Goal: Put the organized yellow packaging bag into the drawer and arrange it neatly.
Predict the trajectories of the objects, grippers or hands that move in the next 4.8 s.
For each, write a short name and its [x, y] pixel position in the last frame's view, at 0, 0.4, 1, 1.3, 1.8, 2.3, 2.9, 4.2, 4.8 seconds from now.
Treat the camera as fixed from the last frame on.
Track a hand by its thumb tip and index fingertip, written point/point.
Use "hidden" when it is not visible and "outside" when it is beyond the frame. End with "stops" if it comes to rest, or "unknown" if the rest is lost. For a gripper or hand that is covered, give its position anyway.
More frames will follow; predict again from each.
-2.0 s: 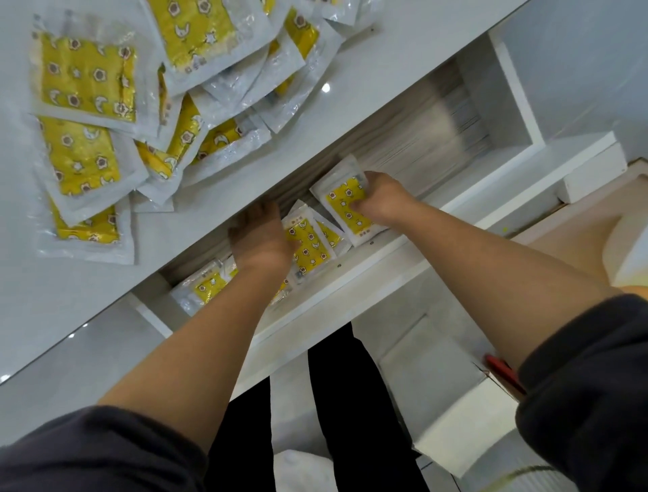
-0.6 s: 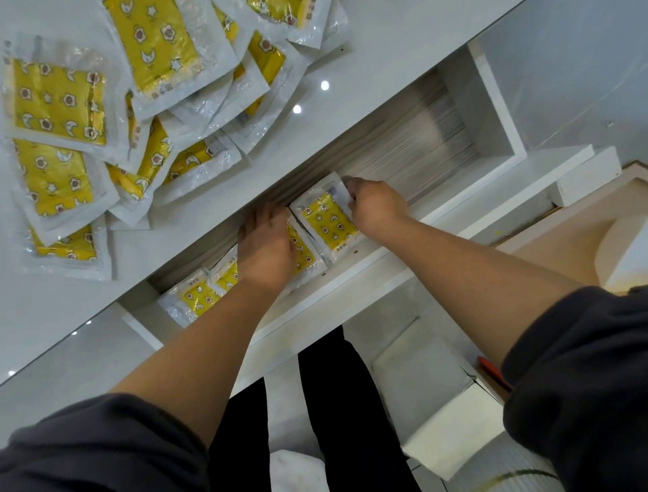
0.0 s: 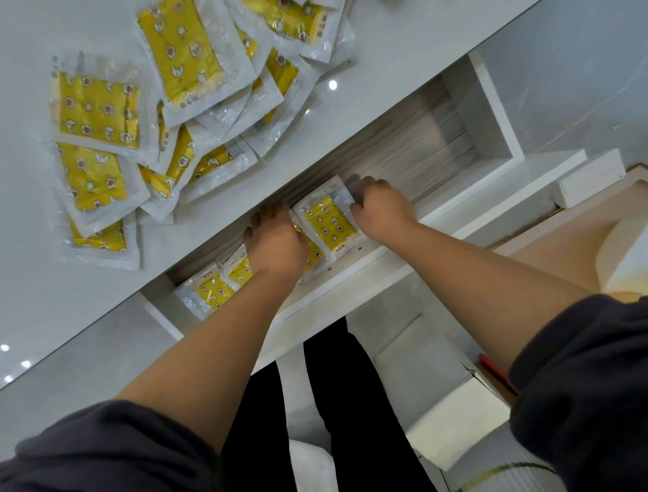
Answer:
stack of yellow packets: [184, 49] [184, 49] [193, 34] [265, 82] [308, 122] [282, 124] [280, 129] [297, 133] [432, 172]
stack of yellow packets: [97, 110] [97, 110] [97, 110] [97, 110] [104, 92] [128, 105] [120, 103] [232, 108] [380, 209]
left hand: [292, 231]/[283, 208] [287, 157]/[289, 148] [228, 71]/outside [237, 109]/[260, 42] [146, 104]/[64, 56] [140, 124]/[108, 34] [133, 110]/[110, 61] [246, 47]/[239, 79] [374, 182]/[367, 185]
right hand: [354, 201]/[361, 190] [343, 153]/[333, 155] [294, 89]/[276, 90] [273, 9]/[251, 76] [302, 92]/[309, 92] [271, 93]/[284, 93] [277, 123]/[281, 103] [280, 143]/[282, 111] [445, 172]/[432, 161]

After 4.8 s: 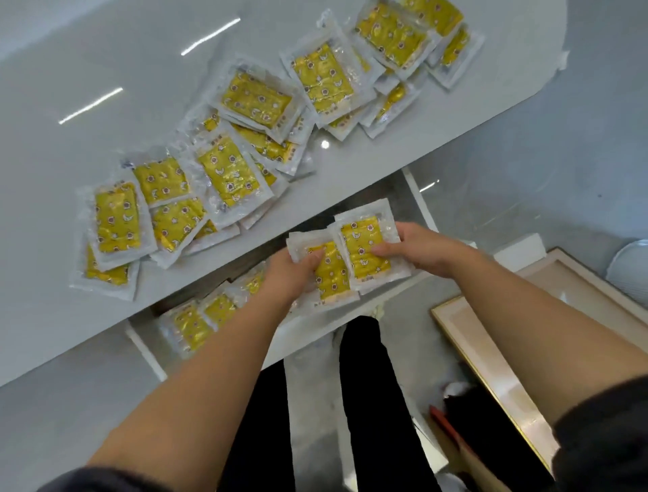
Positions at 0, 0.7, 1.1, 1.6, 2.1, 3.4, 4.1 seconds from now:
stack of yellow packets: [366, 246] [369, 227] [365, 229] [363, 230] [371, 232] stops
stack of yellow packets: [326, 270] [341, 247] [342, 248] [343, 247] [319, 246] stops
stack of yellow packets: [228, 170] [228, 170] [228, 170] [228, 170] [228, 170] [232, 227] [229, 224]
stack of yellow packets: [117, 217] [117, 217] [117, 217] [117, 217] [117, 217] [114, 204] [106, 147]
left hand: [320, 251]/[317, 251] [330, 238]/[319, 219] [338, 248]/[326, 218] [343, 248]/[330, 221] [230, 222]/[223, 214] [162, 185]/[141, 128] [112, 147]/[94, 144]
right hand: [369, 249]/[364, 240] [386, 230]/[388, 213] [378, 234]/[390, 207] [375, 233]/[384, 206] [298, 204]/[290, 202] [214, 212]/[224, 210] [215, 203]/[230, 206]

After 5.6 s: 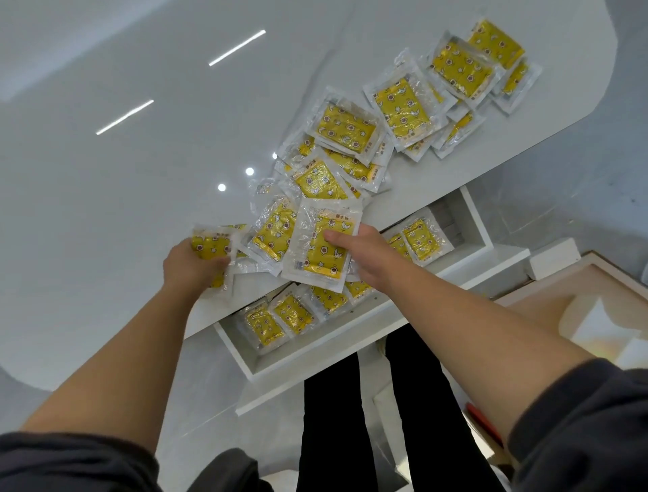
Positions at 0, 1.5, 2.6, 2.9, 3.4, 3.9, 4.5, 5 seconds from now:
stack of yellow packets: [328, 244] [454, 267] [513, 226] [510, 228] [459, 231] [448, 227] stops
stack of yellow packets: [212, 256] [414, 264] [443, 227] [443, 229] hidden hidden [437, 241] hidden
left hand: [230, 256]/[212, 250] [415, 252]/[414, 238] [427, 216]/[417, 202] [433, 214]/[425, 202] [449, 224]/[446, 220] [428, 225]/[423, 231] [430, 232]/[431, 242] [430, 138]/[420, 100]
right hand: [322, 234]/[322, 227] [447, 265]/[426, 255] [510, 217]/[503, 212] [508, 219]/[502, 214] [459, 223]/[454, 216] [470, 238]/[462, 237] [465, 232]/[454, 221] [484, 133]/[476, 127]

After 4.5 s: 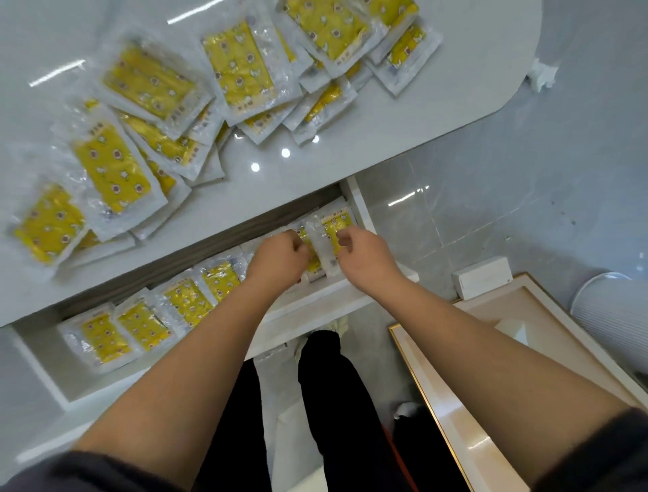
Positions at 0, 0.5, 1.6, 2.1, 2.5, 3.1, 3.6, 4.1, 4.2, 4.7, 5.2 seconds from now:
stack of yellow packets: [239, 64] [243, 60] [393, 96] [435, 55] [439, 47] [473, 47] [472, 59] [488, 66] [486, 71] [442, 106] [331, 257]
stack of yellow packets: [393, 8] [393, 8] [393, 8] [393, 8] [376, 5] outside [426, 45] [427, 61] [441, 44] [411, 74] [286, 268]
left hand: [301, 242]/[304, 254] [272, 114]/[258, 58] [329, 41]/outside outside outside outside [437, 51]/[431, 36] [418, 36]/[424, 23] [430, 33]/[437, 10] [419, 60]/[420, 63] [292, 251]/[302, 242]
right hand: [343, 247]/[336, 231] [337, 115]/[324, 105] [398, 86]/[387, 82] [448, 30]/[433, 29] [447, 22]/[445, 10] [484, 27]/[464, 26] [483, 41]/[467, 34] [495, 52]/[488, 44] [494, 59]/[484, 50] [451, 95]/[431, 88] [329, 253]/[322, 240]

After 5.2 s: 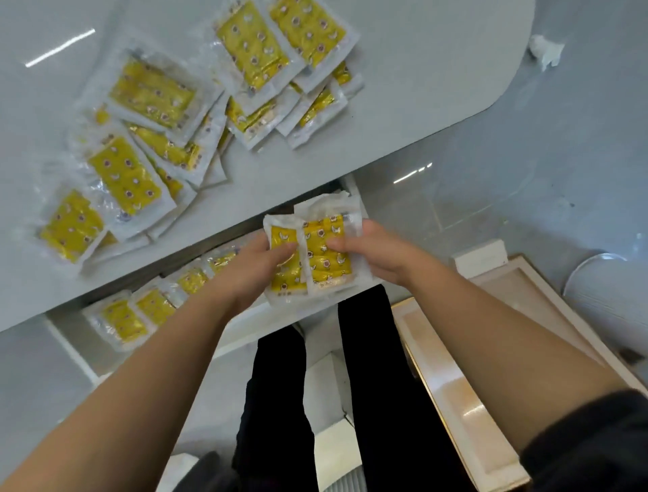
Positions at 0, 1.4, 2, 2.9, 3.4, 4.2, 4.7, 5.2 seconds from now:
stack of yellow packets: [328, 249] [293, 247] stops
stack of yellow packets: [287, 260] [265, 260] [265, 264] [264, 270] stops
stack of yellow packets: [251, 46] [251, 46] [251, 46] [284, 22] [340, 16] [383, 40] [378, 12] [372, 47]
stack of yellow packets: hidden hidden hidden hidden [275, 58] [291, 38] [309, 11] [289, 68]
left hand: [291, 244]/[301, 235] [261, 260]/[241, 229] [261, 222]/[262, 224] [271, 68]/[281, 25] [300, 115]/[266, 42] [287, 76]/[288, 24] [333, 56]/[344, 8] [307, 100]/[271, 48]
right hand: [326, 245]/[319, 233] [294, 240]/[283, 209] [304, 207]/[296, 203] outside/[322, 0] [340, 6]/outside [384, 30]/[371, 30] [383, 0]/[349, 10] [376, 43]/[349, 42]

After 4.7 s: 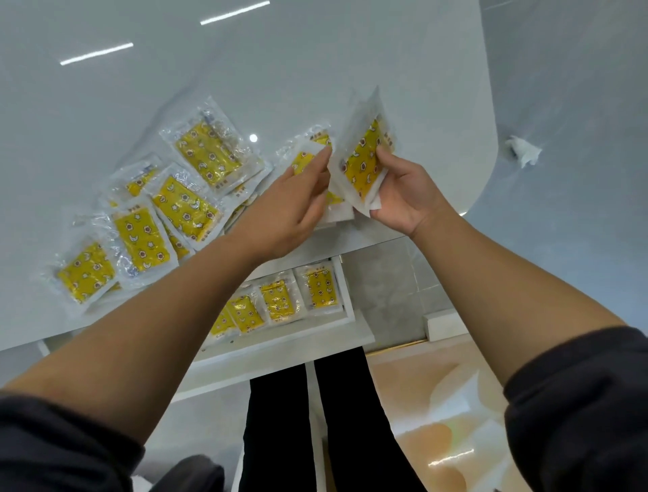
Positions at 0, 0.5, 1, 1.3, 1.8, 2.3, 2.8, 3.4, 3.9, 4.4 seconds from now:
stack of yellow packets: [363, 158] [358, 174] [353, 177] [368, 172] [351, 207] [279, 333] [247, 314] [245, 311] [237, 316] [246, 313]
stack of yellow packets: [306, 168] [290, 181] [303, 192] [307, 188] [297, 228] [189, 345] [185, 326] [199, 323] [197, 325] [206, 330]
left hand: [322, 191]/[336, 156] [303, 199]/[279, 157] [302, 187]/[278, 155] [307, 178]/[274, 157] [306, 217]/[303, 217] [195, 338]/[199, 331] [179, 326]/[167, 313] [206, 323]/[190, 286] [201, 330]/[191, 293] [224, 296]/[223, 286]
right hand: [368, 153]/[343, 148] [362, 170]/[342, 164] [354, 170]/[329, 163] [365, 169]/[336, 161] [351, 199]/[323, 198] [278, 325]/[270, 324] [240, 309]/[255, 298] [249, 309]/[237, 276] [233, 310]/[230, 279] [267, 267]/[268, 254]

